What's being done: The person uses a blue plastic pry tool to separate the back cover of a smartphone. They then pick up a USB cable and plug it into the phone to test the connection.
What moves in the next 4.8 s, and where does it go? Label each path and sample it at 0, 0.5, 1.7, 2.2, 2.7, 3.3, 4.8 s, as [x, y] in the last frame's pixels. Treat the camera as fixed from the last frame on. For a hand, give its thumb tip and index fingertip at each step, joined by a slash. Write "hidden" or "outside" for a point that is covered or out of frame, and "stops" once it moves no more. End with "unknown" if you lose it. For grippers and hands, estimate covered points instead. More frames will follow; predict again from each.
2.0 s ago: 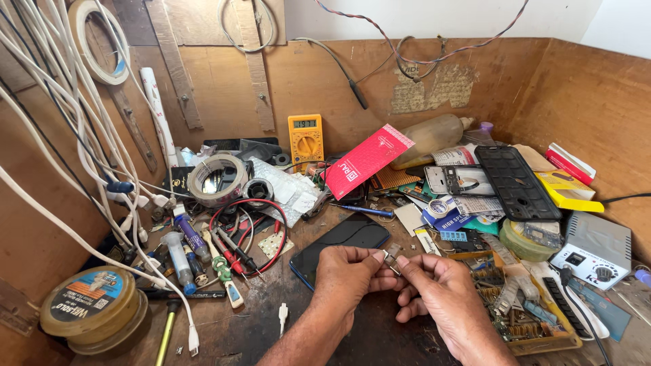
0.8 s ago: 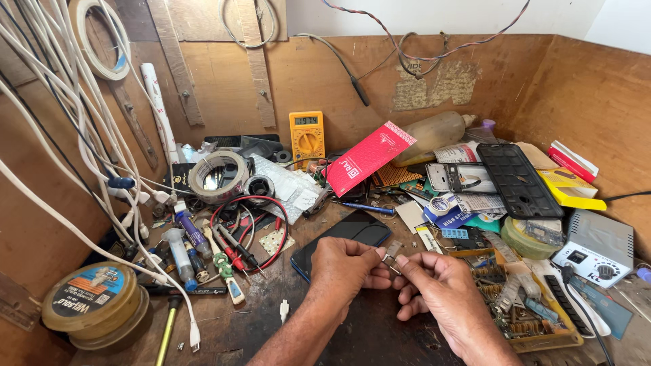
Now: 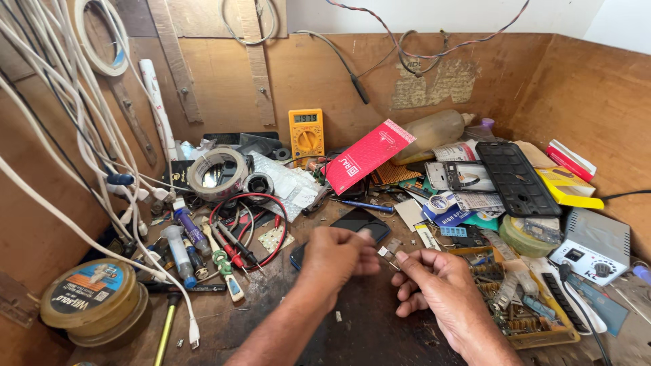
small SIM tray: [392, 258] [392, 250] hidden hidden [337, 214] stops
white SIM card: [384, 251] [382, 242] [354, 247] [354, 247] [350, 246] hidden [341, 214]
left hand: [368, 235]/[371, 246] [342, 227]/[343, 226] [346, 219]/[351, 230] [363, 229]/[360, 223] [334, 212]/[336, 210] stops
right hand: [402, 257]/[398, 271] [403, 249]/[399, 264] [382, 233]/[377, 227] [373, 226]/[371, 218] [360, 246]/[362, 240] [353, 247]/[362, 241] [360, 212]/[358, 216]

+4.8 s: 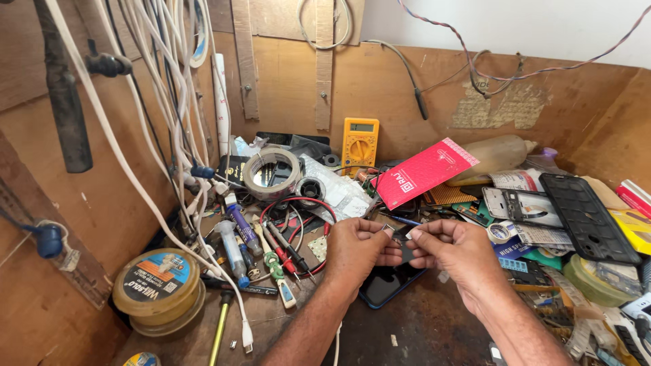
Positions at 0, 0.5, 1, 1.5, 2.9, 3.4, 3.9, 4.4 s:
white SIM card: [409, 235] [401, 240] [401, 241] [399, 244] hidden hidden hidden [421, 236]
right hand: [418, 233]/[414, 236] [407, 237]/[405, 242] [405, 239]/[405, 244] [404, 241]/[404, 244] [407, 236]/[404, 244] [409, 236]/[405, 245] [416, 236]/[407, 238] [429, 237]/[428, 230]

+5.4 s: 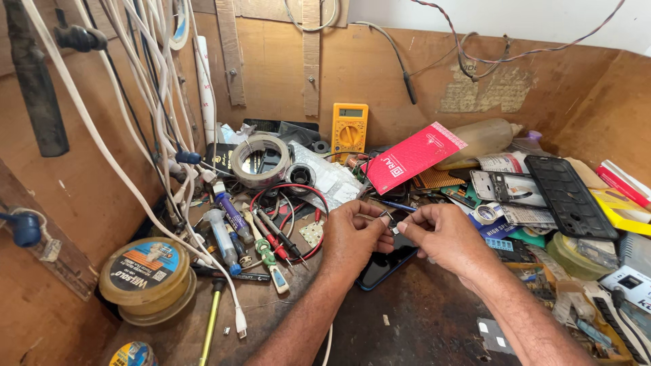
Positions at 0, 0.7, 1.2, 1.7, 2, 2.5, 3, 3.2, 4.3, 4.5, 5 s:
left hand: [387, 218]/[383, 216] [386, 220]/[383, 217] [385, 219]/[381, 216] [381, 217]/[379, 217] [383, 218]/[380, 218] [377, 210]/[379, 224] [370, 212]/[373, 227] [372, 211]/[375, 227] [375, 213]/[375, 224] stops
right hand: [400, 227]/[403, 234] [399, 230]/[404, 236] [399, 229]/[402, 237] [402, 222]/[400, 232] [399, 224]/[401, 235] [400, 217]/[403, 228] [374, 244]/[373, 231] [375, 244]/[374, 232] [397, 216]/[396, 219] [392, 220]/[398, 226] [386, 224]/[392, 230]

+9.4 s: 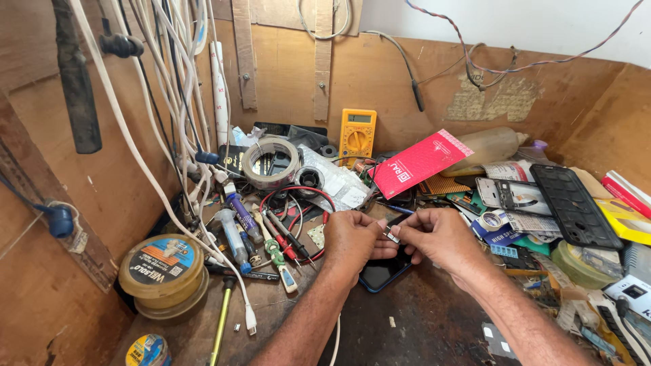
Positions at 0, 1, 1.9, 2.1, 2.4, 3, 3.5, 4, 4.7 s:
blue-edged smartphone: [387, 265] [387, 265] [387, 265] [387, 265] [387, 265] [387, 265] [387, 265] [404, 249] [377, 210]
small SIM tray: [391, 234] [402, 244] [406, 242] [412, 236] [407, 241] [409, 252] [416, 256] [449, 244] [415, 237]
white SIM card: [394, 238] [403, 249] [407, 248] [411, 241] [406, 245] [404, 258] [410, 259] [444, 242] [409, 234]
left hand: [384, 220]/[383, 228] [400, 229]/[397, 233] [398, 223]/[392, 220] [401, 226]/[397, 235] [407, 235]/[400, 239] [408, 249]/[400, 249] [401, 226]/[391, 236] [408, 274]/[374, 228] [389, 205]/[376, 213]
right hand: [395, 229]/[397, 236] [411, 231]/[410, 235] [416, 239]/[406, 228] [420, 234]/[410, 223] [414, 236]/[408, 226] [423, 242]/[415, 240] [431, 253]/[424, 252] [471, 247]/[463, 247] [434, 243]/[428, 242]

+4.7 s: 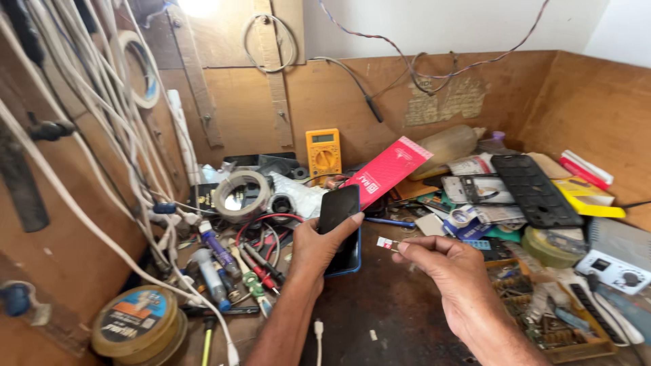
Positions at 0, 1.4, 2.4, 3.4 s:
blue-edged smartphone: [341, 228] [350, 239] [336, 229] [455, 169]
small SIM tray: [390, 245] [375, 270] hidden hidden
white SIM card: [384, 243] [371, 270] hidden hidden
left hand: [358, 218]/[350, 228] [369, 231]/[340, 231] [356, 225]/[317, 222] [421, 187]/[421, 177]
right hand: [407, 248]/[402, 248] [386, 265]/[385, 265] [358, 276]/[368, 260] [456, 255]/[450, 250]

